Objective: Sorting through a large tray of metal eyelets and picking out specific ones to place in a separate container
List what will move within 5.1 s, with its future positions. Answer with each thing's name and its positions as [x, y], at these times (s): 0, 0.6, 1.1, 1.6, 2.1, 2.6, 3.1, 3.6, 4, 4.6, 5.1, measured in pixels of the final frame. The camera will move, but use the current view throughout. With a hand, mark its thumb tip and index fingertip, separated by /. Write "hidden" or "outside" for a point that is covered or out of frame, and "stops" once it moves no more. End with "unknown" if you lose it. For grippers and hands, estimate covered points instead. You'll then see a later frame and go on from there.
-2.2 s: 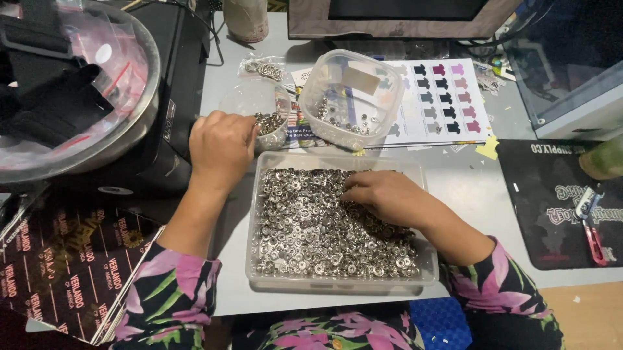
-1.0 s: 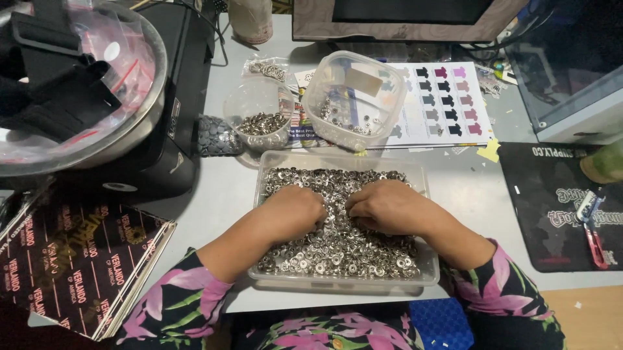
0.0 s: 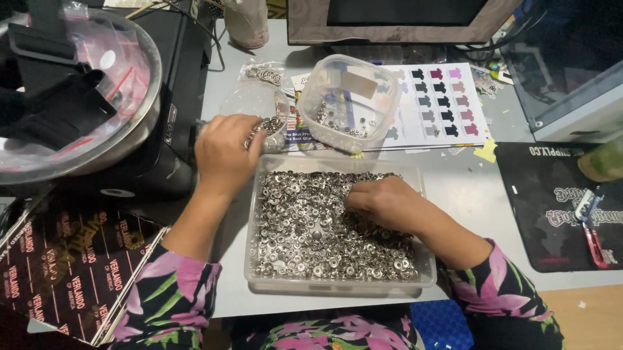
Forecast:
silver metal eyelet: hidden hidden hidden [327, 199] [326, 195] [328, 195] [326, 199] [243, 133] hidden hidden hidden
left hand: [264, 131]/[260, 123] [338, 202]/[334, 200] [268, 138]/[261, 126] [325, 202]/[327, 194] [321, 200]/[324, 195] [321, 199]/[327, 191] [320, 197]/[324, 195] [252, 131]/[252, 129] [253, 131]/[254, 130] [328, 192]/[325, 187] [343, 219]/[336, 212]
right hand: [351, 208]/[352, 208] [342, 216]/[346, 210] [361, 211]/[339, 213] [353, 214]/[333, 211] [352, 213]/[329, 201] [349, 218]/[327, 204] [350, 218]/[324, 203] [378, 187]/[363, 186] [386, 190]/[374, 187] [380, 226]/[355, 217] [348, 219]/[349, 218]

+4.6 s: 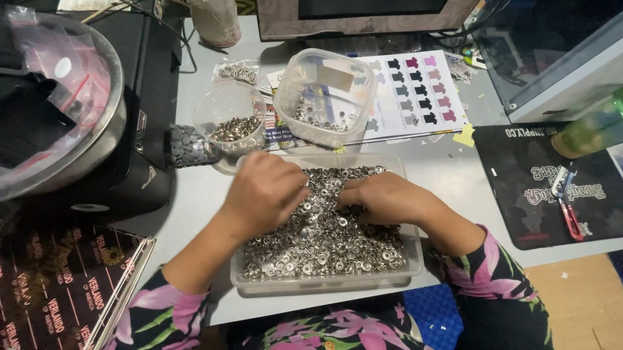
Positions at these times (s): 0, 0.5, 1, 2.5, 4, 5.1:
silver metal eyelet: hidden hidden hidden [343, 173] [213, 136] hidden
left hand: [310, 189]/[307, 184] [328, 214]/[320, 207] [320, 197]/[314, 197] [284, 155]/[284, 148] [224, 128]/[223, 131] [296, 163]/[297, 162]
right hand: [365, 218]/[340, 211] [332, 213]/[334, 213] [367, 234]/[357, 229] [345, 173]/[337, 168] [359, 202]/[362, 197] [345, 181]/[344, 180]

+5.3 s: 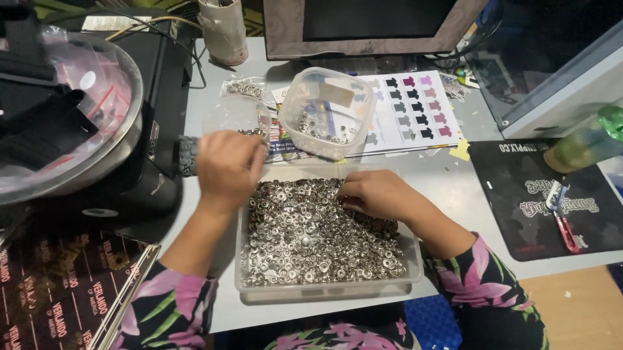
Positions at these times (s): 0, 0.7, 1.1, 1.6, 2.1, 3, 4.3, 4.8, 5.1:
left hand: [263, 146]/[263, 144] [269, 147]/[266, 145] [302, 229]/[307, 219] [309, 259]/[323, 244] [298, 237]/[307, 236] [296, 219]/[300, 222] [302, 207]/[307, 205] [304, 216]/[309, 211] [304, 220]/[309, 213]
right hand: [344, 204]/[344, 198] [350, 215]/[343, 216] [357, 207]/[346, 207] [357, 243]/[349, 239] [354, 224]/[344, 225] [356, 207]/[348, 207] [355, 202]/[334, 196] [351, 204]/[343, 204] [352, 224]/[347, 226]

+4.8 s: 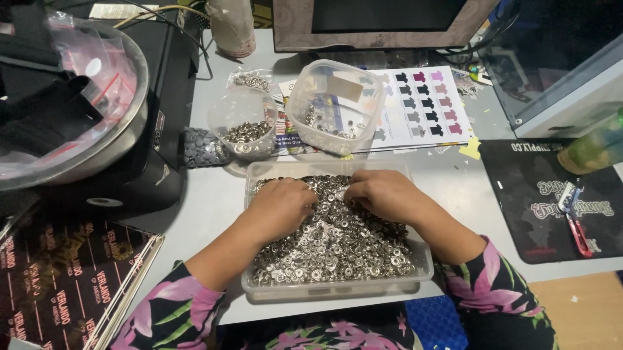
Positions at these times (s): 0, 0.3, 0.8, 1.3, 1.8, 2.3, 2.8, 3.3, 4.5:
left hand: [308, 210]/[313, 205] [309, 214]/[313, 207] [306, 214]/[312, 206] [327, 215]/[324, 205] [321, 189]/[309, 194] [245, 129]/[239, 133] [313, 190]/[310, 195] [313, 238]/[314, 234] [315, 241]/[318, 241]
right hand: [357, 199]/[349, 199] [357, 220]/[352, 221] [361, 186]/[356, 185] [344, 201]/[343, 198] [362, 195]/[352, 184] [348, 195]/[335, 182] [347, 210]/[339, 208] [351, 202]/[328, 193] [351, 197]/[349, 196]

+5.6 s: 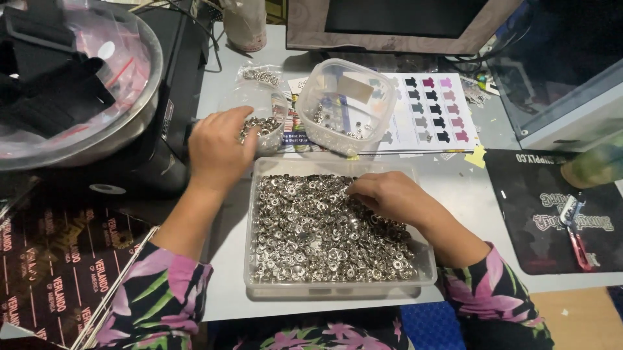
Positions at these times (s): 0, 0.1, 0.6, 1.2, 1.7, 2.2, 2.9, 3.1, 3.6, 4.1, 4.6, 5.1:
left hand: [255, 129]/[253, 111] [286, 145]/[286, 132] [336, 200]/[327, 205] [252, 129]/[250, 126] [294, 224]/[303, 219] [309, 229]/[316, 228] [338, 233]/[333, 223] [350, 230]/[340, 230] [255, 128]/[250, 127] [257, 137]/[253, 130] [321, 253]/[330, 255] [319, 258]/[322, 259]
right hand: [357, 197]/[350, 196] [360, 199]/[350, 193] [347, 214]/[341, 210] [357, 234]/[345, 226] [357, 213]/[350, 212] [353, 247]/[350, 239] [347, 232]/[352, 227] [345, 238]/[353, 234] [378, 240]/[371, 234] [362, 255]/[349, 248] [361, 258]/[357, 256] [361, 247]/[360, 246]

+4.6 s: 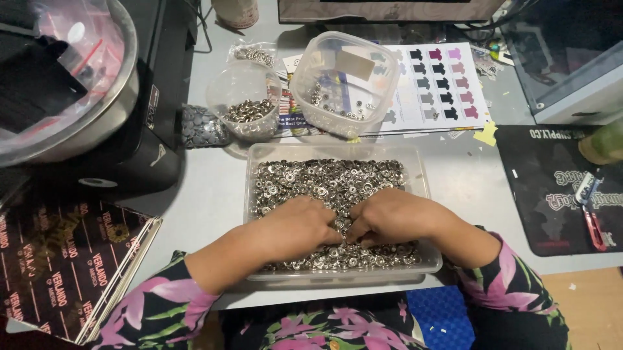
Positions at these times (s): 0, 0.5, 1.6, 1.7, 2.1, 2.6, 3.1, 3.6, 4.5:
left hand: [320, 240]/[331, 242] [319, 246]/[322, 245] [305, 199]/[309, 204] [306, 192]/[313, 199] [287, 208]/[299, 194] [305, 190]/[311, 188] [302, 190]/[311, 189] [331, 191]/[339, 196] [247, 111]/[246, 100]
right hand: [362, 245]/[358, 242] [362, 233]/[361, 232] [362, 212]/[350, 211] [367, 205]/[357, 203] [363, 193]/[359, 190] [365, 190]/[359, 187] [359, 193]/[352, 190] [365, 183]/[359, 179] [365, 185]/[355, 182]

